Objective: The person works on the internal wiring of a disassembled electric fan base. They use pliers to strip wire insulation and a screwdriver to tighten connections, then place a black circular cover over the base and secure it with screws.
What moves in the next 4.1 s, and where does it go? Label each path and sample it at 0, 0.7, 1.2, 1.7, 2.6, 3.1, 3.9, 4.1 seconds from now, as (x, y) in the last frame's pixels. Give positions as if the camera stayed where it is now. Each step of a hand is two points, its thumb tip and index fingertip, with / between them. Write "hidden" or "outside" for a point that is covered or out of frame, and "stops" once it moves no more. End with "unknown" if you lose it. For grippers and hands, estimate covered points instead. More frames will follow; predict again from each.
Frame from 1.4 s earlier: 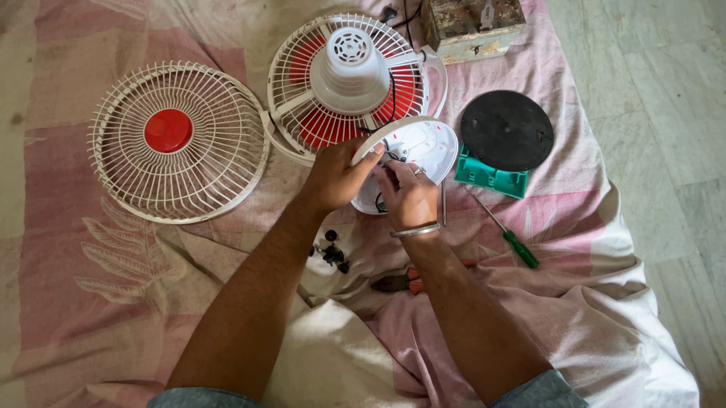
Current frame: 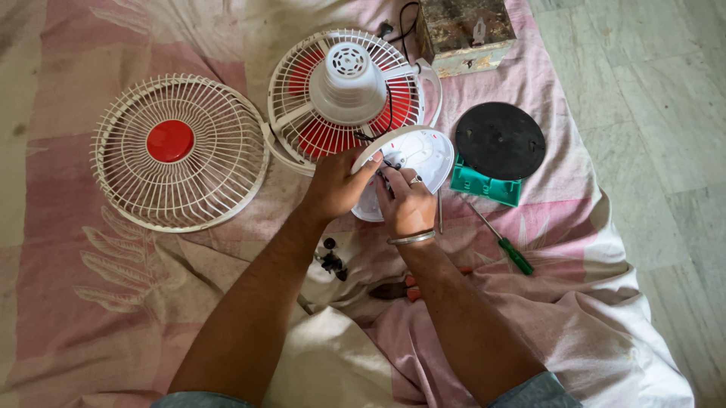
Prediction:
left hand: (379, 156)/(375, 164) (380, 159)/(381, 161) (379, 159)/(377, 158) (390, 175)/(382, 156) (374, 182)/(396, 146) (372, 179)/(391, 151) stops
right hand: (380, 179)/(386, 168) (380, 178)/(386, 169) (325, 254)/(323, 248) (326, 267)/(324, 255) (415, 170)/(418, 160) (413, 163)/(420, 159) (413, 169)/(420, 160) (409, 170)/(415, 161)

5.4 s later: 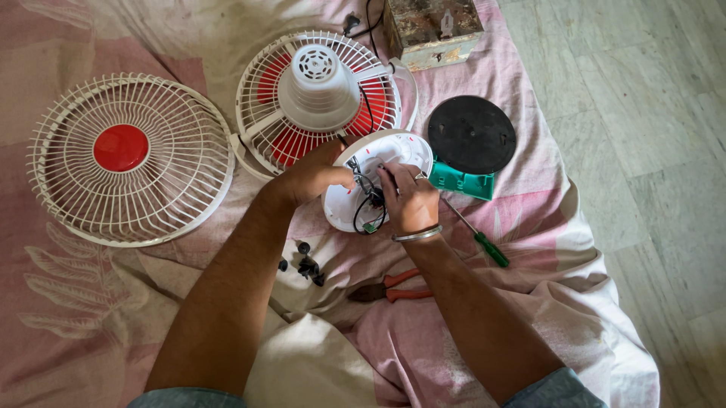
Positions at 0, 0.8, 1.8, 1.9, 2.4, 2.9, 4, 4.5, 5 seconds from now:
right hand: (381, 172)/(387, 164) (383, 173)/(389, 165) (377, 192)/(387, 179) (379, 191)/(391, 190) (383, 182)/(386, 169) (387, 175)/(388, 165) (383, 174)/(387, 164) (388, 173)/(404, 153) (390, 166)/(399, 153)

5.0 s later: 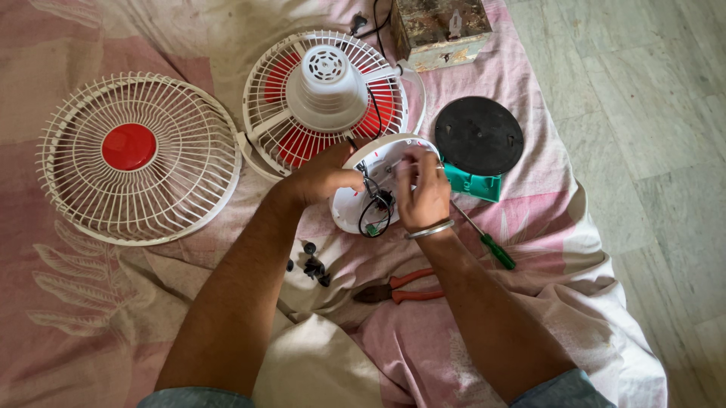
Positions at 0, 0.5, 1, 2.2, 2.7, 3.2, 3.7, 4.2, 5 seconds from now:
white round fan base with wiring: (383, 184) (381, 187) (375, 184) (374, 186) (377, 188) (398, 208) stops
red-handled pliers: (398, 289) (398, 289) (398, 289) (398, 289) (398, 289) (405, 296) (411, 274) (414, 248) (423, 243)
left hand: (359, 185)/(378, 162) (356, 194)/(379, 162) (349, 186)/(376, 156) (351, 193)/(374, 157) (355, 188)/(369, 161) (360, 204)/(342, 169) (366, 253)/(350, 217) (373, 264)/(364, 219) (375, 251)/(364, 213)
right hand: (395, 165)/(404, 153) (383, 179)/(389, 166) (381, 177)/(383, 166) (379, 176)/(384, 167) (386, 232)/(390, 220) (402, 298)/(403, 291) (406, 274)/(416, 270) (410, 234)/(398, 233) (412, 224)/(400, 231)

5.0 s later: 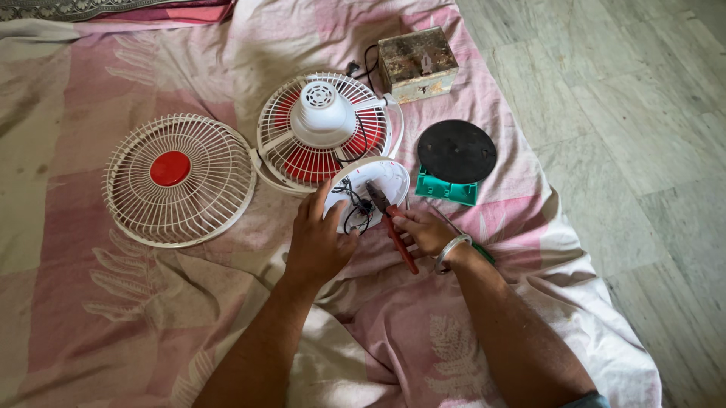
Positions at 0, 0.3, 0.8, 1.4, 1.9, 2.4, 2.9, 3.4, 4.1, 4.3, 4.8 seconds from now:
left hand: (353, 231)/(342, 200) (353, 232)/(341, 198) (355, 233)/(343, 198) (354, 231)/(340, 195) (353, 230)/(337, 192) (354, 229)/(337, 190) (355, 231)/(337, 191) (355, 230)/(339, 190) (355, 230)/(337, 189) (354, 231)/(337, 190) (354, 231)/(330, 184)
right hand: (396, 217)/(390, 226) (394, 212)/(387, 223) (393, 212)/(388, 223) (392, 211)/(384, 219) (387, 206)/(383, 228) (389, 222)/(390, 233) (390, 215)/(389, 228) (389, 208)/(383, 228) (390, 217)/(384, 224) (389, 215)/(381, 222) (402, 197)/(380, 199)

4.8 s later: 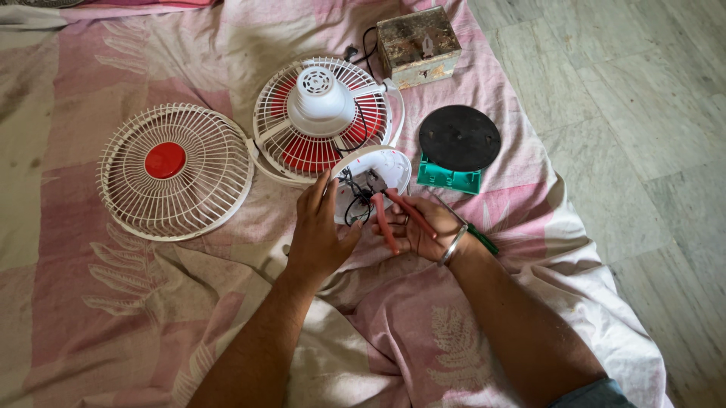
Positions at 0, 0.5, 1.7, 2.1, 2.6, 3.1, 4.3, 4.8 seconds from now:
right hand: (405, 191)/(382, 193) (392, 216)/(386, 220) (407, 195)/(400, 212) (394, 212)/(388, 219) (395, 208)/(389, 214) (395, 195)/(387, 215) (398, 209)/(390, 218) (398, 206)/(389, 214)

